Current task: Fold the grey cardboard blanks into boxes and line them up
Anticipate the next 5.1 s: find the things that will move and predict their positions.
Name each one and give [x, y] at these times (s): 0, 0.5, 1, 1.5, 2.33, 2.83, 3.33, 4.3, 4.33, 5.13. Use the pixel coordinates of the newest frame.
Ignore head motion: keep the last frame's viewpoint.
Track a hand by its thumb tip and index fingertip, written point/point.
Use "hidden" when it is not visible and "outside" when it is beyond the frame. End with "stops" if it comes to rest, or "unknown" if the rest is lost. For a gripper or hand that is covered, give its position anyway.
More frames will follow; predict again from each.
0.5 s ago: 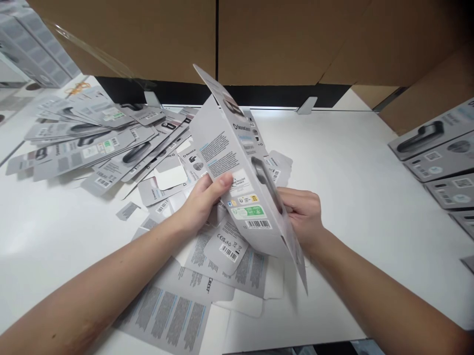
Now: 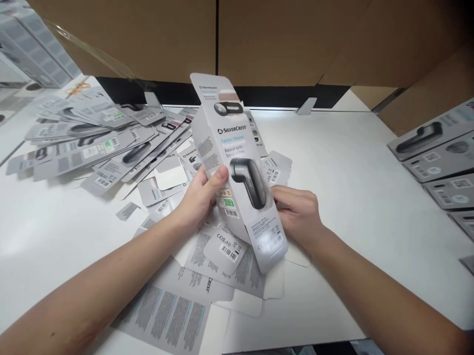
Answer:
grey SilverCrest cardboard box: [238, 173] [239, 173] [238, 169] [217, 184] [235, 162] [212, 158] [216, 168] [218, 171] [220, 171] [227, 172]
left hand: [222, 164]/[232, 155] [232, 176]/[242, 169] [221, 166]/[225, 155] unknown
right hand: [263, 198]/[277, 216] [267, 202]/[290, 216] [276, 195]/[276, 209] [244, 214]/[248, 212] [264, 193]/[257, 179] [262, 190]/[267, 190] [270, 186]/[272, 204] [262, 196]/[260, 194] [261, 197]/[259, 194] [256, 200]/[263, 220]

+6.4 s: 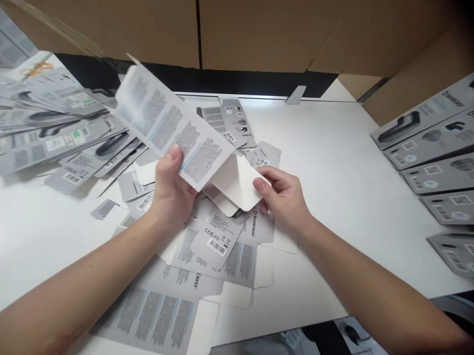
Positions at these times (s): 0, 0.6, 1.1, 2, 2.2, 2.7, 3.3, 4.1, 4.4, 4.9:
grey SilverCrest cardboard box: [181, 136] [170, 131] [177, 137] [183, 135] [185, 138] [194, 142] [208, 148] stops
left hand: [179, 138]/[202, 140] [179, 148]/[202, 155] [168, 135]/[196, 137] [193, 149]/[214, 160] [181, 139]/[203, 139] [190, 137]/[214, 140] [223, 168]/[217, 150] [238, 175]/[225, 148] [235, 174]/[222, 147] [220, 170]/[220, 154]
right hand: [248, 180]/[245, 185] [246, 177]/[257, 202] [252, 179]/[257, 203] [252, 179]/[260, 206] [242, 197]/[243, 185] [244, 203]/[275, 144] [233, 216]/[273, 167] [233, 213]/[274, 165] [232, 219]/[276, 165] [249, 198]/[271, 165]

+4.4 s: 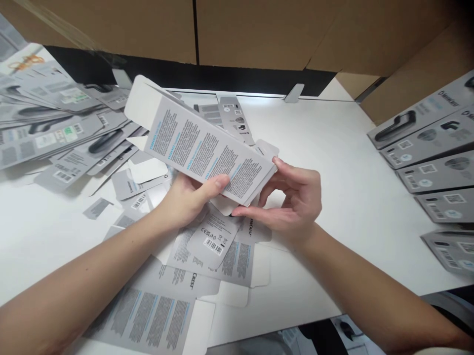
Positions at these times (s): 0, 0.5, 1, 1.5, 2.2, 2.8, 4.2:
grey SilverCrest cardboard box: [207, 148] [205, 145] [206, 146] [206, 146] [205, 145] [205, 145] [200, 139]
left hand: [231, 172]/[219, 145] [217, 169]/[217, 152] [220, 171]/[219, 151] [221, 169]/[218, 147] [219, 168]/[217, 145] [219, 167]/[217, 146] [202, 145]/[218, 152]
right hand: [229, 218]/[273, 163] [245, 197]/[268, 164] [244, 197]/[271, 164] [244, 197]/[268, 164] [244, 198]/[268, 165] [242, 198]/[267, 165] [248, 189]/[253, 165]

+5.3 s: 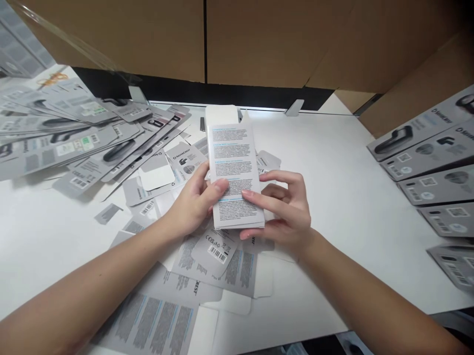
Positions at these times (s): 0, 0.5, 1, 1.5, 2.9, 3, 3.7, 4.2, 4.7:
left hand: [228, 178]/[232, 165] [231, 179]/[235, 168] [232, 180]/[238, 167] [234, 180]/[239, 166] [236, 184]/[241, 166] [236, 183]/[241, 166] [238, 184]/[237, 169] [242, 190]/[233, 170] [241, 190]/[232, 168]
right hand: [236, 233]/[247, 190] [232, 236]/[240, 198] [232, 238]/[239, 199] [236, 236]/[243, 200] [237, 237]/[240, 204] [238, 236]/[240, 205] [240, 231]/[240, 207] [230, 239]/[242, 199] [229, 233]/[242, 197]

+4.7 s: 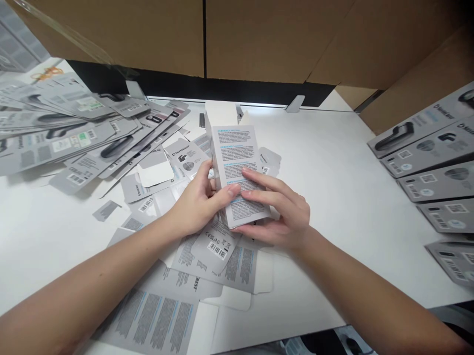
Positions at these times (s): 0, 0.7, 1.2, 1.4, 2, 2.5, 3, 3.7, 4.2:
left hand: [240, 186]/[232, 165] [244, 186]/[234, 165] [241, 184]/[235, 165] [241, 184]/[236, 166] [237, 175]/[235, 165] [241, 176]/[237, 164] [237, 175]/[235, 166] [239, 176]/[234, 167] [241, 177]/[234, 166]
right hand: [229, 229]/[242, 193] [229, 227]/[242, 192] [230, 234]/[244, 193] [230, 232]/[241, 192] [230, 219]/[238, 193] [234, 214]/[238, 194] [230, 233]/[240, 194] [230, 230]/[239, 195] [233, 216]/[236, 196]

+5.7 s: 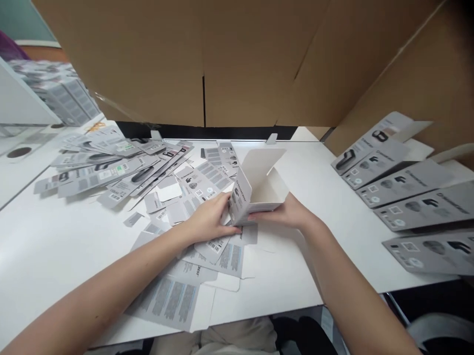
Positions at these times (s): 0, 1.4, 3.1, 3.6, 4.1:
grey SilverCrest cardboard box: [256, 187] [415, 199] [425, 199] outside [466, 254]
left hand: [244, 233]/[238, 199] [224, 209]/[226, 202] [226, 209]/[226, 198] [226, 209]/[226, 198] [221, 198]/[221, 189]
right hand: [247, 220]/[245, 195] [366, 203]/[421, 210] [387, 197]/[462, 203] [457, 250]/outside [412, 233]/[457, 229]

